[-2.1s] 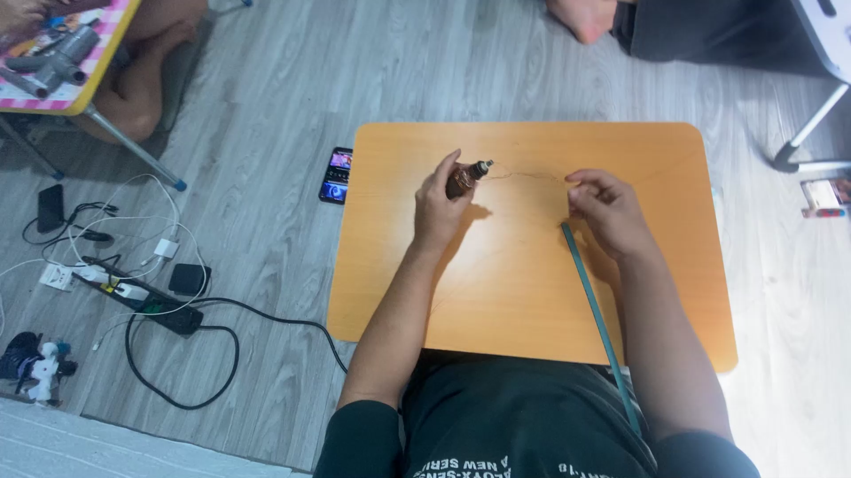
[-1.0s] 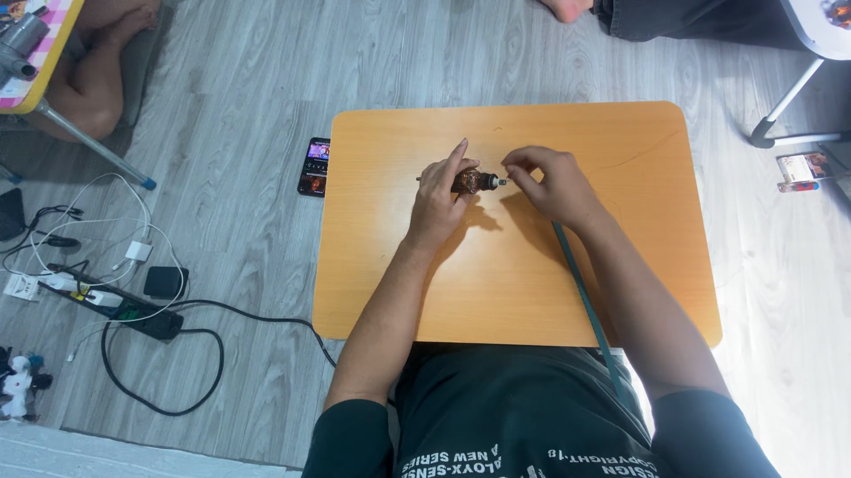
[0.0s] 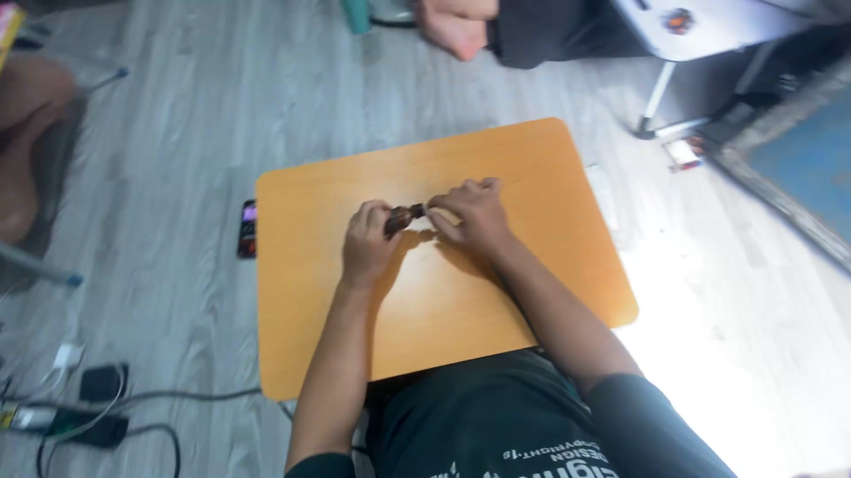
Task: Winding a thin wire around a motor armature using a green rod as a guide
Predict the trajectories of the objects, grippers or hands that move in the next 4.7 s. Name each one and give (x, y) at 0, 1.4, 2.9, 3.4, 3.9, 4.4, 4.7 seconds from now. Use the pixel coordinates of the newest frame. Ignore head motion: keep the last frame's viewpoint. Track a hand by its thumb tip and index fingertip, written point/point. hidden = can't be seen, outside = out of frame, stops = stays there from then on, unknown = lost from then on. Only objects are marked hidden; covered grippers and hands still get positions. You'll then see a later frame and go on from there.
motor armature with copper windings: (396, 220) (403, 211) (386, 206) (399, 215) (412, 231) (379, 205) (365, 199)
thin copper wire: (429, 208) (435, 185) (437, 187) (424, 205) (435, 200) (429, 187) (423, 187)
left hand: (401, 230)/(388, 219) (415, 220)/(402, 198) (398, 209)/(382, 191) (414, 215)/(400, 199) (424, 235)/(418, 213) (372, 200)/(375, 192) (367, 198)/(358, 189)
right hand: (428, 214)/(430, 208) (424, 217)/(430, 216) (466, 187)/(456, 177) (429, 204)/(429, 206) (444, 197)/(443, 193) (463, 197)/(462, 193) (485, 179)/(482, 170)

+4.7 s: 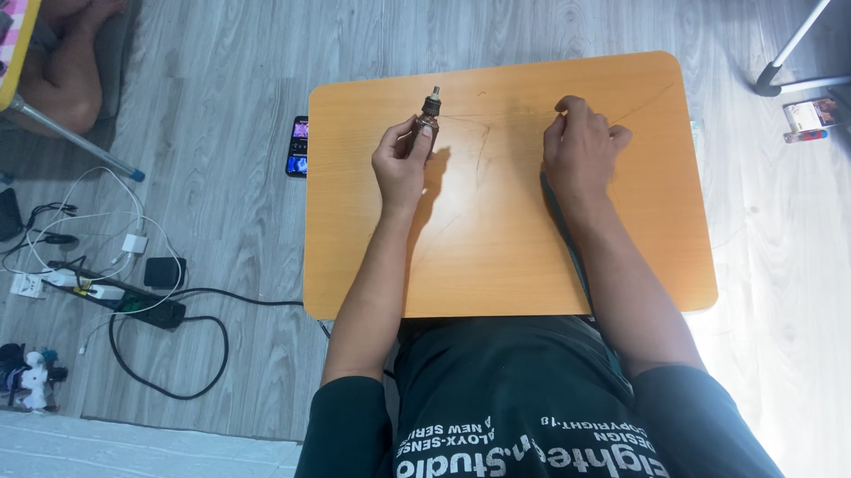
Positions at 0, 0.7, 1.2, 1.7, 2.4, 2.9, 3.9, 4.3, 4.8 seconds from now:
motor armature with copper windings: (424, 131) (457, 155) (469, 164) (456, 153) (450, 157) (421, 131) (451, 162) (459, 161) (463, 160)
thin copper wire: (489, 125) (482, 151) (502, 152) (484, 163) (517, 153) (519, 154) (533, 146) (543, 147) (563, 151)
left hand: (426, 130)/(418, 119) (473, 156)/(459, 139) (480, 170)/(474, 150) (466, 157)/(459, 138) (469, 164)/(449, 119) (414, 131)/(398, 107) (441, 143)/(441, 151) (450, 143)/(451, 156) (460, 142)/(462, 155)
right hand: (563, 123)/(562, 112) (484, 156)/(493, 148) (511, 145)/(505, 149) (487, 166)/(494, 159) (530, 125)/(533, 124) (550, 121)/(555, 115) (467, 158)/(463, 157) (475, 156)/(478, 157) (480, 154)/(480, 155)

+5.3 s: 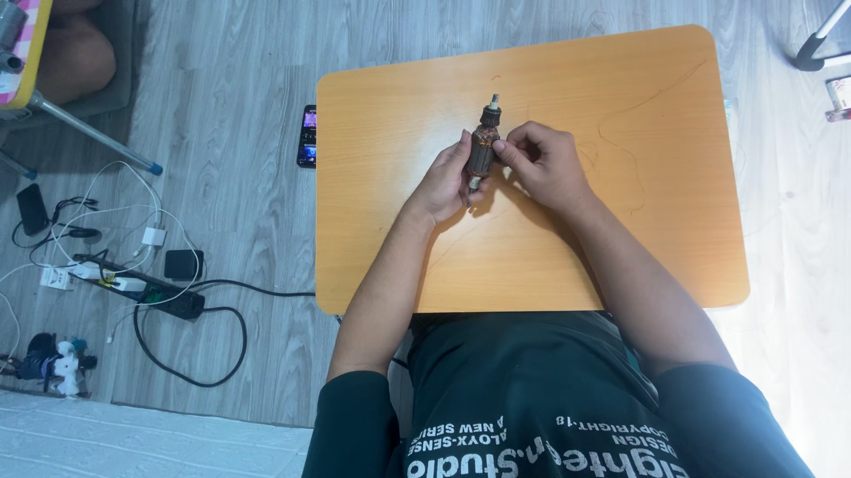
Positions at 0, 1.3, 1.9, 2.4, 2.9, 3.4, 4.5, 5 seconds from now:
motor armature with copper windings: (481, 153) (469, 144) (476, 142) (456, 142) (453, 140) (446, 137) (413, 129) (413, 129)
thin copper wire: (601, 130) (512, 122) (526, 125) (503, 139) (493, 148) (502, 151) (540, 145) (526, 181)
left hand: (469, 129)/(491, 152) (461, 138)/(480, 128) (459, 134)/(482, 133) (470, 131)/(474, 136) (476, 138)/(471, 142) (467, 133)/(452, 129) (429, 121)/(414, 116) (429, 121)/(413, 118)
right hand: (497, 143)/(507, 149) (522, 138)/(518, 122) (523, 127)/(528, 121) (514, 147)/(511, 137) (504, 150)/(502, 145) (511, 153)/(511, 157) outside/(835, 72) (732, 98)/(759, 113)

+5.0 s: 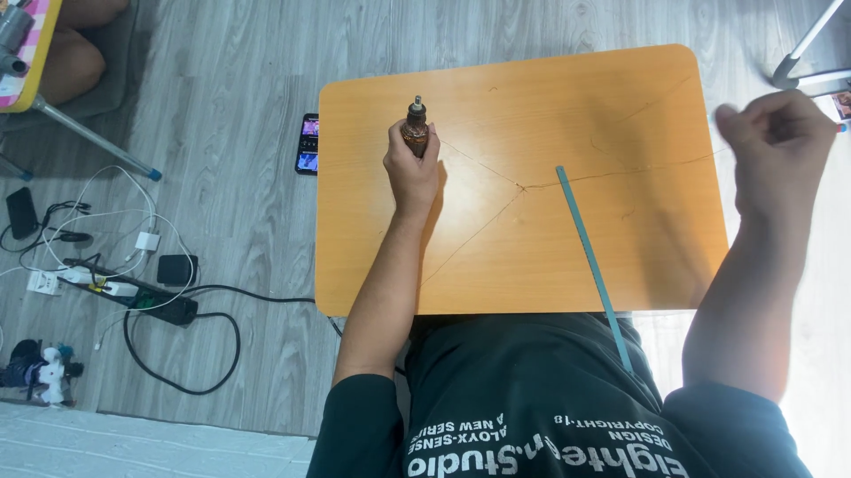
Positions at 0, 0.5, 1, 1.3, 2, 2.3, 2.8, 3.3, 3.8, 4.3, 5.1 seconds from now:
motor armature with copper windings: (415, 135) (425, 138) (429, 137) (441, 142) (453, 151) (459, 152) (454, 148) (425, 138) (422, 136) (429, 147) (419, 151)
thin copper wire: (524, 187) (506, 192) (514, 192) (528, 179) (540, 163) (551, 158) (558, 157) (589, 183) (607, 210) (620, 218) (558, 167)
left hand: (431, 128)/(415, 124) (443, 131)/(425, 127) (448, 133)/(432, 129) (458, 139)/(439, 128) (463, 158)/(453, 139) (469, 157)/(462, 142) (463, 155)/(453, 139) (438, 139)/(423, 124) (436, 135)/(423, 124) (450, 150)/(420, 147) (568, 201)/(563, 184)
right hand: (720, 110)/(745, 124) (517, 189)/(522, 176) (527, 195)/(527, 182) (540, 179)/(543, 166) (555, 157)/(559, 154) (589, 127)/(588, 117) (622, 87)/(630, 98) (711, 100)/(729, 84) (808, 80)/(763, 100) (767, 83)/(772, 102) (581, 125)/(569, 119)

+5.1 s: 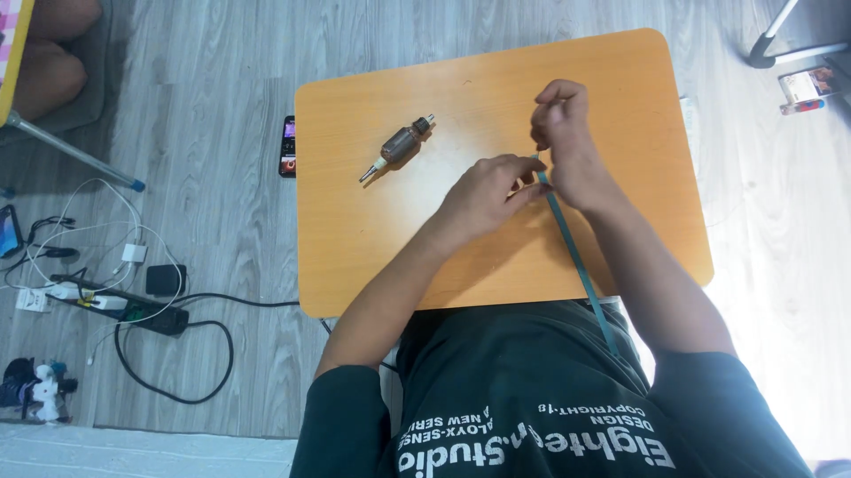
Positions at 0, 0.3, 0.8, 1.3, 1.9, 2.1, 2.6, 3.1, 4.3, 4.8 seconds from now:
thin copper wire: (536, 155) (519, 153) (530, 187) (540, 188) (530, 197) (526, 205) (521, 175) (523, 201) (512, 247) (536, 274)
left hand: (549, 190)/(544, 173) (505, 166)/(510, 191) (521, 180)/(508, 220) (469, 177)/(511, 139) (468, 193)/(520, 155) (506, 192)/(512, 147) (512, 199)/(518, 188) (516, 204)/(502, 142) (485, 252)/(480, 198) (386, 338)/(424, 290)
right hand: (555, 112)/(543, 106) (526, 149)/(526, 116) (531, 186)/(530, 187) (555, 188)/(553, 182) (550, 192)/(548, 188) (551, 187)/(550, 183) (537, 188)/(542, 182) (529, 200)/(534, 204) (600, 217)/(595, 257) (639, 297)/(643, 282)

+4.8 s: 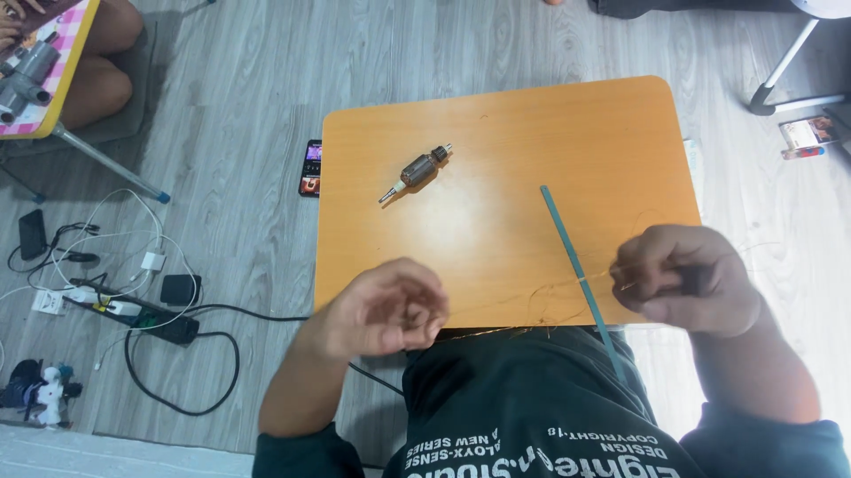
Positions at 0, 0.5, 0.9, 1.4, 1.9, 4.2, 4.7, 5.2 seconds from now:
thin copper wire: (545, 287) (537, 298) (538, 268) (535, 245) (520, 238) (517, 251) (469, 307) (508, 256)
left hand: (403, 339)/(439, 297) (493, 327)/(507, 297) (528, 276)/(541, 267) (529, 259)/(525, 223) (484, 233)/(481, 197) outside/(8, 271) (19, 308)/(28, 300) (105, 308)/(100, 298)
right hand: (642, 313)/(646, 298) (563, 282)/(559, 274) (522, 227)/(526, 230) (520, 286)/(541, 266) (557, 250)/(554, 239) unknown

